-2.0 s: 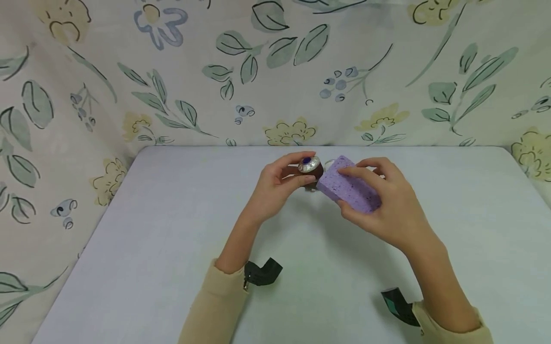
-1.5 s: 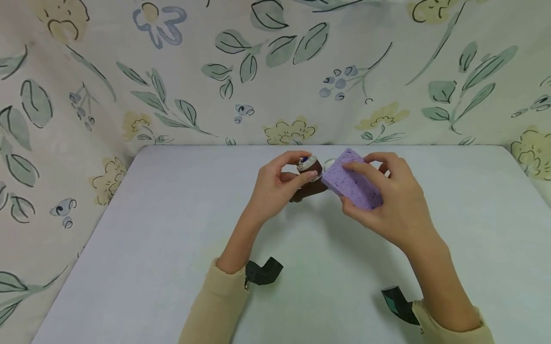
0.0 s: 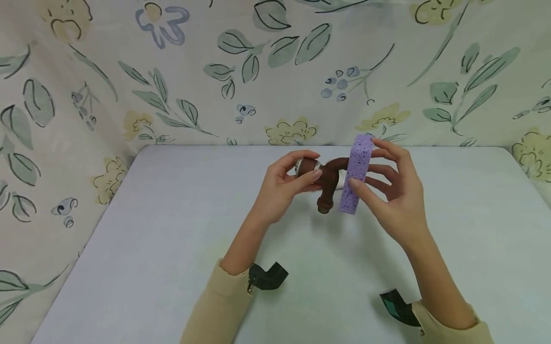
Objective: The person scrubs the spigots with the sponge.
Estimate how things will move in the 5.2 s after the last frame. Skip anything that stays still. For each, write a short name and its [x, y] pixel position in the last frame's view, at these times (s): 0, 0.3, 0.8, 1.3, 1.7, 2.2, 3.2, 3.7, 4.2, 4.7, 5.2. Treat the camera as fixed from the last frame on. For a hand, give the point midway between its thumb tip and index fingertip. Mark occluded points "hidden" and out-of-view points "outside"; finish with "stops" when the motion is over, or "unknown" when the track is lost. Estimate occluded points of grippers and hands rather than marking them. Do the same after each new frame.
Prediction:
brown spigot: [326, 179] [327, 178] [314, 166] [318, 167] [319, 168] [319, 167] [315, 165] [310, 160] [313, 165] [311, 166] [318, 174]
purple sponge: [356, 173] [353, 176] [340, 183] [339, 183] [339, 182] [339, 183] [334, 192] [333, 199] [336, 200] [337, 199] [338, 193]
left hand: [317, 165] [316, 165] [301, 154] [304, 153] [306, 154] [306, 154] [301, 151] [296, 147] [299, 148] [300, 149] [309, 158]
right hand: [361, 162] [360, 164] [343, 173] [340, 176] [344, 175] [344, 176] [337, 184] [335, 186] [335, 184] [334, 183] [340, 176]

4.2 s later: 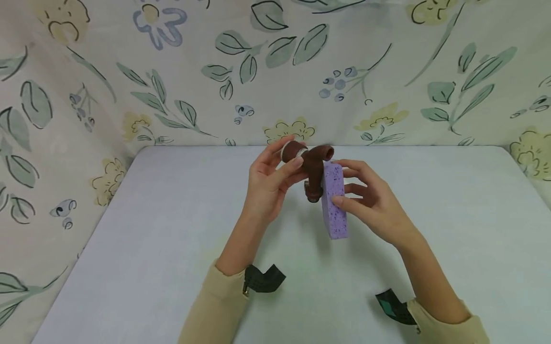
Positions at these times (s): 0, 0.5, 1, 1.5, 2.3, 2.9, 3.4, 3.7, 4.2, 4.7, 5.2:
brown spigot: [311, 165] [309, 166] [316, 175] [311, 178] [323, 183] [326, 184] [329, 185] [328, 185] [329, 179] [333, 187] [333, 187]
purple sponge: [334, 200] [335, 199] [336, 193] [342, 189] [345, 173] [350, 163] [355, 160] [357, 161] [360, 159] stops
left hand: [297, 148] [298, 149] [307, 159] [308, 159] [318, 167] [321, 168] stops
right hand: [332, 184] [332, 183] [338, 176] [343, 172] [348, 166] [355, 164] [361, 162] [362, 161] [363, 163] [368, 162] [368, 161]

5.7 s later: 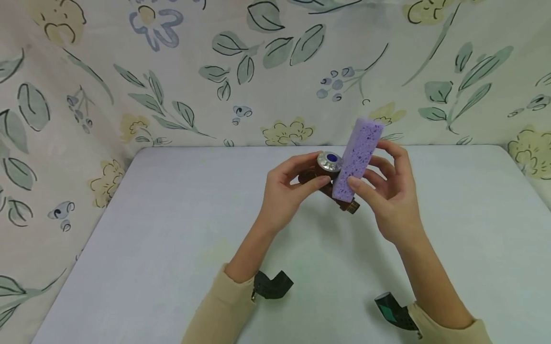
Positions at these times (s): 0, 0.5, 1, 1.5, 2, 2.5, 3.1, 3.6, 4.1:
brown spigot: [329, 185] [320, 185] [319, 189] [318, 187] [318, 184] [318, 178] [325, 179] [326, 179] [326, 184]
right hand: [362, 159] [357, 162] [356, 163] [354, 166] [354, 165] [352, 166] [363, 159] stops

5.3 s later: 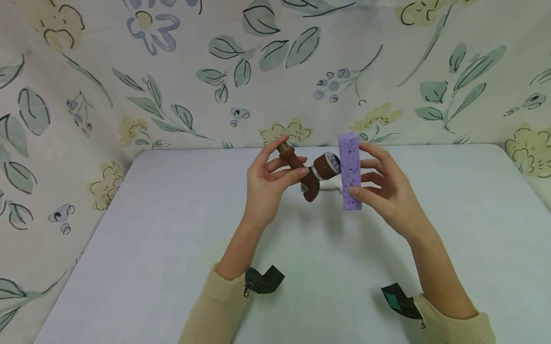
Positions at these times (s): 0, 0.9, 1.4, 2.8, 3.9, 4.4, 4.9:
brown spigot: [310, 173] [315, 186] [309, 178] [312, 184] [292, 174] [277, 173] [270, 176]
purple sponge: [350, 171] [355, 178] [346, 175] [351, 176] [373, 174] [379, 175] [390, 172]
left hand: [297, 154] [308, 164] [300, 156] [303, 161] [271, 160] [257, 167] [250, 173]
right hand: [354, 166] [356, 166] [346, 170] [349, 163] [373, 161] [381, 162] [392, 161]

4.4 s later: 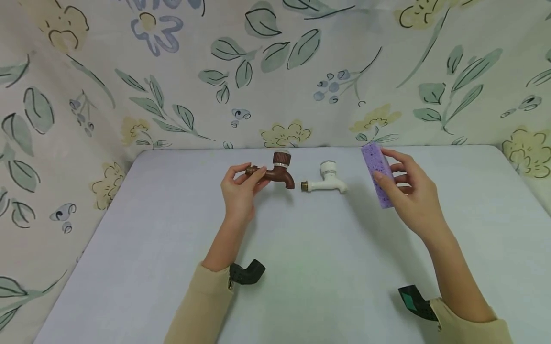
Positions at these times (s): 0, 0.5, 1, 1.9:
brown spigot: [277, 173] [270, 176] stops
purple sponge: [379, 175] [389, 172] [393, 170] [405, 176]
left hand: [257, 167] [251, 173] [251, 179] [244, 181]
right hand: [380, 162] [391, 161] [395, 158] [404, 169]

